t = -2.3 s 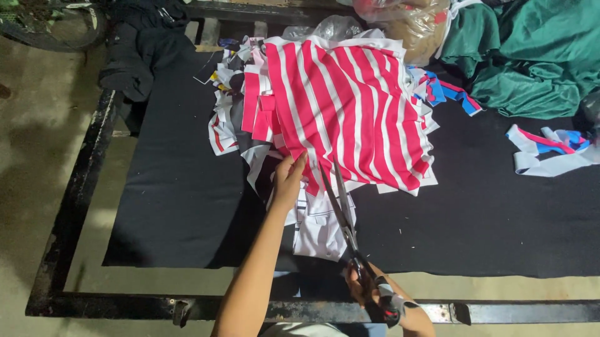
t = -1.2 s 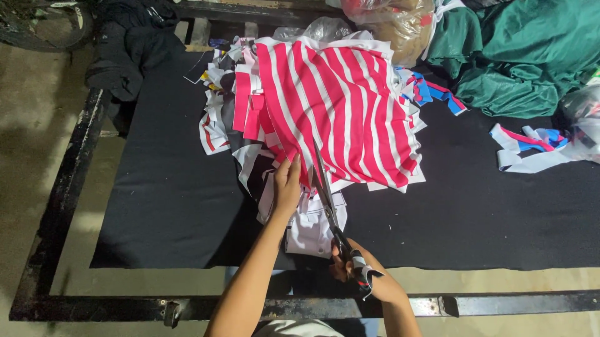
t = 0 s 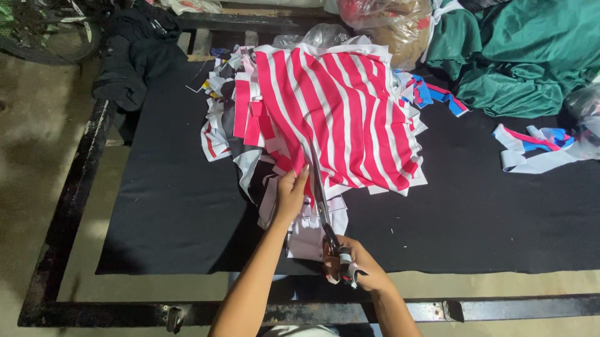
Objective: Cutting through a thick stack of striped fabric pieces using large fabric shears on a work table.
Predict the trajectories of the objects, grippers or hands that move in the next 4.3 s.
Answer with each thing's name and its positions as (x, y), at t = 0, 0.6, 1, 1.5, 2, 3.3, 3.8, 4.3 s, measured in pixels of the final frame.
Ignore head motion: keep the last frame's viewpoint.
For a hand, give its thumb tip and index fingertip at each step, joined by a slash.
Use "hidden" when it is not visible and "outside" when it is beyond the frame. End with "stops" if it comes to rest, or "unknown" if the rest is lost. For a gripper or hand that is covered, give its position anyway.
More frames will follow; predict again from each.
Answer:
large fabric shears: (325, 221) (327, 217) (327, 217) (326, 215) (326, 215) (325, 215) (326, 214) (342, 225)
left hand: (305, 168)/(302, 186) (303, 164)/(306, 172) (302, 166)/(301, 159) (301, 166)/(304, 182) (300, 166)/(306, 172) (299, 167)/(305, 164) stops
right hand: (332, 256)/(328, 258) (337, 253)/(329, 257) (327, 251)/(327, 249) (332, 247)/(331, 254) (330, 246)/(333, 255) (330, 245)/(333, 259) (335, 246)/(335, 259) (359, 263)/(356, 264)

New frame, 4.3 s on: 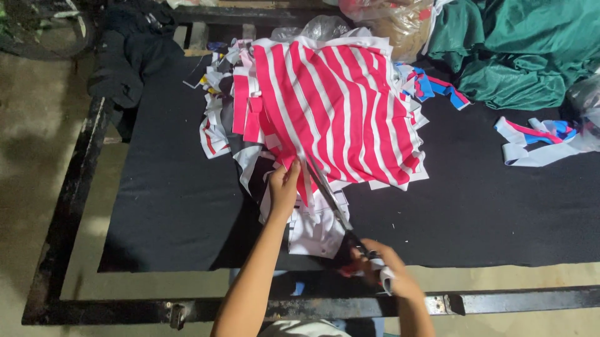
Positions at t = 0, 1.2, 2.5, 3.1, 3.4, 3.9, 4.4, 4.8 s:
large fabric shears: (343, 223) (447, 164) stops
pink and white striped fabric: (335, 112) (335, 114) (385, 48) (347, 112) (346, 113) (347, 109) (346, 105) (345, 100)
white fabric with thin black stripes: (314, 221) (314, 221) (314, 221) (314, 221) (314, 221) (314, 221) (314, 221) (327, 204)
left hand: (298, 161)/(302, 162) (307, 161)/(307, 163) outside (319, 150)/(298, 134) (306, 157)/(299, 151) (304, 149)/(305, 150) (289, 150)/(286, 140) (287, 151)/(272, 138)
right hand: (361, 260)/(358, 261) (436, 185)/(449, 183) (552, 36)/(563, 1) (418, 145)/(419, 130) (366, 179)/(379, 156) (398, 164)/(396, 160) (336, 198)/(333, 184) (390, 175)/(385, 172)

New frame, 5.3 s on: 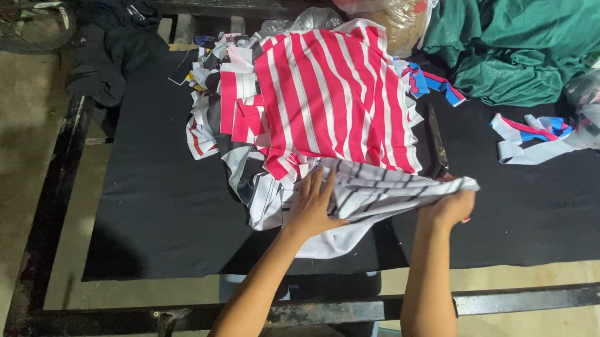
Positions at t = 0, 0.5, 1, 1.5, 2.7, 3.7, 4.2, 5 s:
white fabric with thin black stripes: (352, 201) (348, 194) (320, 183) (304, 194) (302, 196) (299, 213) stops
left hand: (346, 226)/(333, 173) (295, 184)/(302, 170) (315, 177)/(314, 158) (289, 171)/(288, 162) (290, 160)/(270, 140) (293, 149)/(277, 137) (300, 149)/(280, 134) (309, 146)/(280, 115)
right hand: (456, 179)/(448, 179) (474, 189)/(471, 186) (358, 181)/(348, 166) (309, 214)/(309, 195) (314, 203)/(319, 200) (302, 222)/(309, 220) (364, 174)/(372, 161) (403, 169)/(395, 172)

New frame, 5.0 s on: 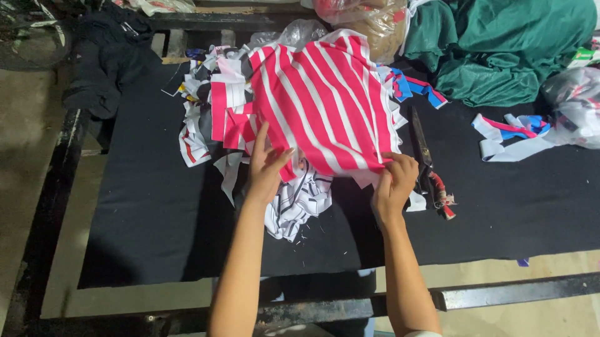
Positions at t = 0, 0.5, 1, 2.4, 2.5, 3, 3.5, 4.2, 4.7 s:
large fabric shears: (427, 164) (427, 164) (427, 164) (422, 180) (421, 180) (430, 154) (342, 202) (317, 213) (314, 217)
pink and white striped fabric: (323, 108) (327, 117) stops
left hand: (295, 149)/(267, 121) (289, 166)/(281, 156) (287, 160)/(280, 163) (284, 159)/(276, 154) (284, 158)/(273, 155) (289, 158)/(280, 154) (288, 160)/(284, 158) (279, 156)/(281, 156) (274, 153)/(278, 152)
right hand: (386, 168)/(379, 172) (330, 188)/(330, 167) (387, 182)/(398, 170) (413, 197)/(419, 196) (413, 194)/(416, 196) (400, 173)/(409, 182) (346, 231)/(347, 237) (338, 260)/(322, 253) (328, 270)/(322, 260)

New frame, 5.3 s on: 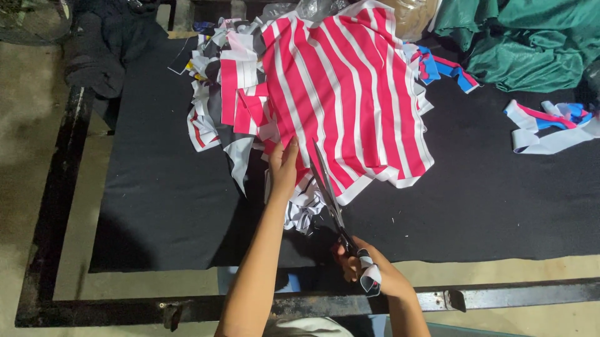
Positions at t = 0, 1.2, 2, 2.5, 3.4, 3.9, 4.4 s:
large fabric shears: (336, 214) (325, 199) (322, 188) stops
left hand: (294, 141)/(298, 135) (301, 151)/(296, 146) stops
right hand: (353, 262)/(339, 256) (327, 238)/(328, 241) (325, 228)/(325, 232) (323, 224)/(322, 229) stops

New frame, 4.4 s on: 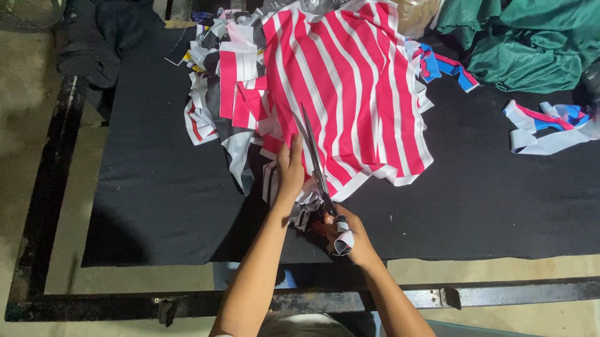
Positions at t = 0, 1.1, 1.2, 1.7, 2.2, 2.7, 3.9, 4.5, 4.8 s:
large fabric shears: (321, 183) (321, 182) (321, 183) (321, 183) (322, 184) (344, 213) (446, 171) stops
left hand: (299, 144)/(302, 137) (299, 142)/(303, 137) (299, 142)/(303, 138) (301, 141)/(303, 137) (301, 142)/(304, 137) (294, 140)/(286, 143) (300, 141)/(296, 134) (291, 143)/(296, 136) (298, 144)/(303, 141)
right hand: (322, 217)/(323, 225) (322, 217)/(328, 230) (322, 216)/(328, 229) (323, 217)/(329, 229) (325, 215)/(332, 229) (358, 253)/(356, 263) (435, 201)/(446, 200) (340, 174)/(353, 151) (307, 164)/(315, 136)

